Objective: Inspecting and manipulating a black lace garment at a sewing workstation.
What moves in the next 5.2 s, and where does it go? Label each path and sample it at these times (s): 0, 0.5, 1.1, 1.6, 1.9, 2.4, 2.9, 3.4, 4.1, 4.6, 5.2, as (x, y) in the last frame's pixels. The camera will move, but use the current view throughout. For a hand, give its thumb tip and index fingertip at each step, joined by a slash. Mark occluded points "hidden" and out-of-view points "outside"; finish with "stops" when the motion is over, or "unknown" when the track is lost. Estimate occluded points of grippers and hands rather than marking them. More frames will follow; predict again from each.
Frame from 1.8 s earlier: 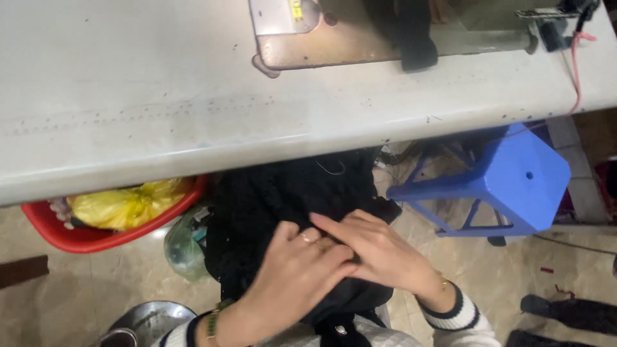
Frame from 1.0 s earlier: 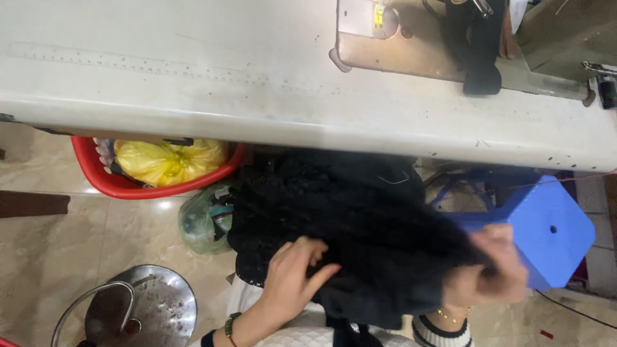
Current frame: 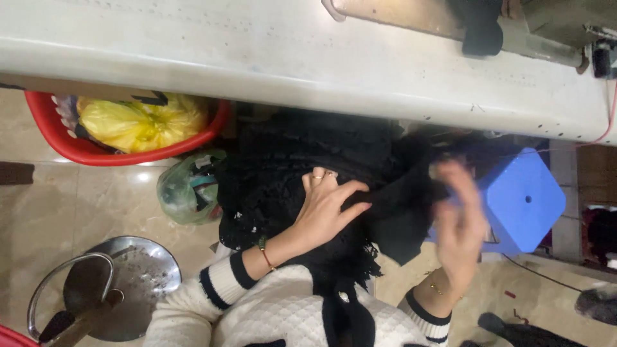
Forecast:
black lace garment: (318, 183) (327, 188) (386, 196) (345, 176) (360, 182) (361, 188) (358, 188) (357, 184) (355, 182) (339, 170) (369, 185)
left hand: (366, 207)/(363, 191) (345, 228)/(338, 226) (382, 260)/(382, 244) (416, 240)/(390, 235) (407, 226)/(391, 241) (336, 154)/(335, 125) (393, 181)/(401, 162) (389, 193)/(381, 179) (389, 174)/(389, 167) (434, 227)/(438, 196) (365, 215)/(343, 205)
right hand: (442, 201)/(444, 170) (398, 211)/(412, 209) (488, 215)/(488, 200) (481, 178)/(473, 170) (524, 192)/(516, 186) (446, 196)/(445, 191) (420, 213)/(415, 190) (424, 189)/(431, 183) (411, 179)/(417, 181) (414, 215)/(414, 213) (520, 209)/(514, 209)

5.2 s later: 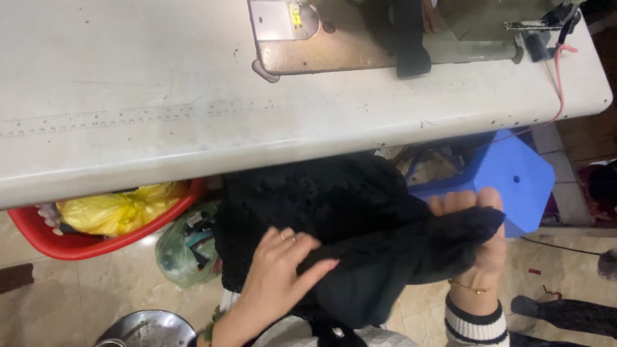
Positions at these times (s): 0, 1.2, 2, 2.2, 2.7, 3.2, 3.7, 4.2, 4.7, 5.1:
black lace garment: (333, 231) (311, 232) (304, 231) (309, 232) (311, 231) (311, 229) (316, 231) (314, 232) (306, 231) (307, 234)
left hand: (337, 261)/(316, 254) (368, 243)/(363, 234) (371, 249)/(363, 223) (346, 238)/(340, 228) (360, 247)/(339, 223) (351, 224)/(345, 216) (322, 217)/(302, 239) (332, 215)/(310, 240) (352, 254)/(340, 231) (346, 238)/(337, 231)
right hand: (473, 229)/(472, 226) (400, 240)/(406, 241) (373, 232)/(375, 230) (381, 231)/(387, 231) (376, 236)/(383, 235) (370, 224)/(377, 217) (384, 222)/(375, 211) (381, 230)/(365, 187) (362, 254)/(347, 242) (376, 242)/(368, 236)

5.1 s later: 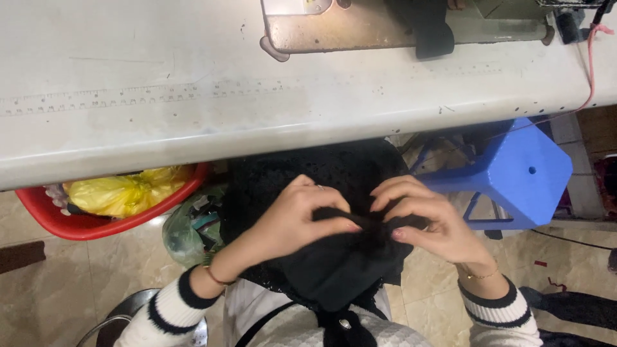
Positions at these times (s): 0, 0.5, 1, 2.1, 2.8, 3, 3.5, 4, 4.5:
black lace garment: (316, 224) (313, 221) (350, 228) (329, 216) (323, 221) (320, 222) (326, 226) (330, 228) (313, 227)
left hand: (357, 229)/(348, 222) (370, 238)/(347, 200) (337, 246)/(330, 234) (380, 235)/(376, 217) (369, 225)/(359, 227) (373, 218)/(349, 243) (328, 211)/(298, 225) (321, 201)/(308, 169) (336, 225)/(306, 235)
right hand: (388, 235)/(380, 228) (383, 231)/(386, 223) (510, 250)/(508, 256) (425, 235)/(417, 230) (399, 230)/(413, 226) (384, 231)/(389, 216) (392, 214)/(383, 207) (389, 207)/(380, 192) (380, 216)/(360, 194)

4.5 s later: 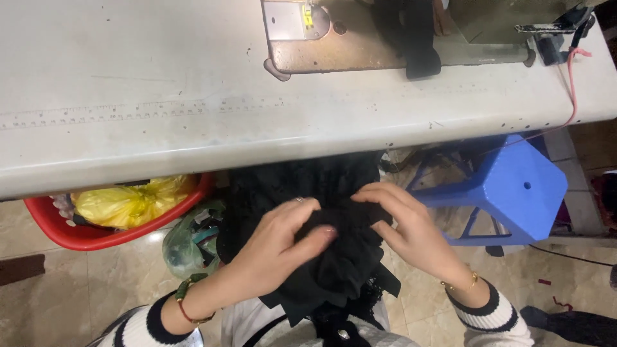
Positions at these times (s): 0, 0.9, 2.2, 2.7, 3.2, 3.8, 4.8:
black lace garment: (310, 231) (321, 222) (334, 226) (405, 210) (358, 233) (356, 231) (361, 245)
left hand: (331, 227)/(303, 237) (388, 279)/(371, 245) (305, 271)/(305, 256) unknown
right hand: (375, 223)/(355, 201) (372, 286)/(374, 265) outside (393, 270)/(375, 253) (427, 255)/(425, 256) (401, 245)/(394, 233) (431, 261)/(425, 244)

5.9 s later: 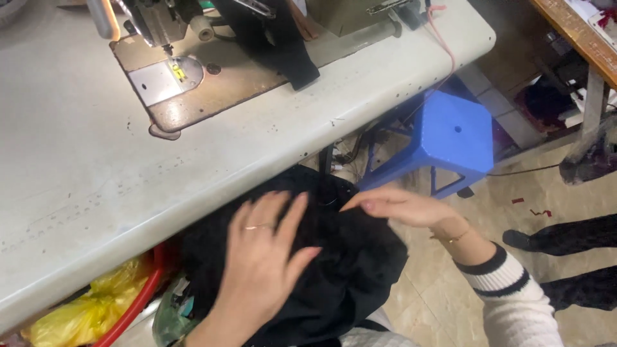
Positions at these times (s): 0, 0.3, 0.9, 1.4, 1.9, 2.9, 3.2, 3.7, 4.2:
black lace garment: (304, 260) (296, 258) (296, 250) (287, 253) (291, 245) (301, 247) (354, 246) (294, 263) (292, 265)
left hand: (313, 244)/(297, 197) (305, 216)/(297, 216) (291, 220)/(282, 210) (251, 286)/(239, 260) (275, 250)/(255, 250) (346, 292)/(307, 241) (378, 266)/(355, 221) (210, 252)/(208, 221) (313, 222)/(305, 201)
right hand: (363, 207)/(338, 213) (343, 201)/(323, 203) (375, 178)/(368, 182) (341, 234)/(351, 223) (352, 225)/(362, 191) (431, 255)/(434, 246) outside (418, 200)/(404, 189) (392, 217)/(382, 210)

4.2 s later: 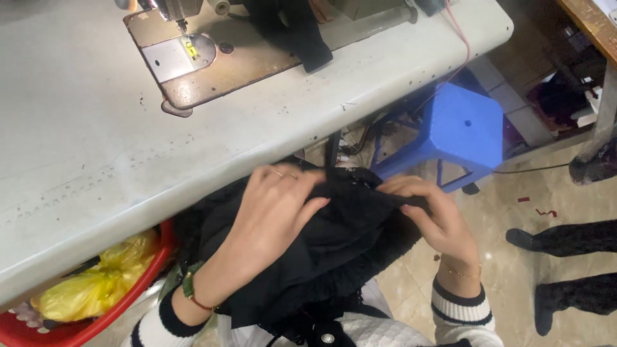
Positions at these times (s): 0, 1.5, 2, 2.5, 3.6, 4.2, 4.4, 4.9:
black lace garment: (304, 246) (375, 189) (383, 189) (283, 241) (288, 246) (271, 255) stops
right hand: (405, 203)/(395, 195) (388, 238)/(359, 217) (390, 244)/(361, 236) (380, 254)/(368, 247) (380, 215)/(391, 212) (360, 241)/(361, 234) (338, 238)/(344, 237) (341, 237)/(350, 232)

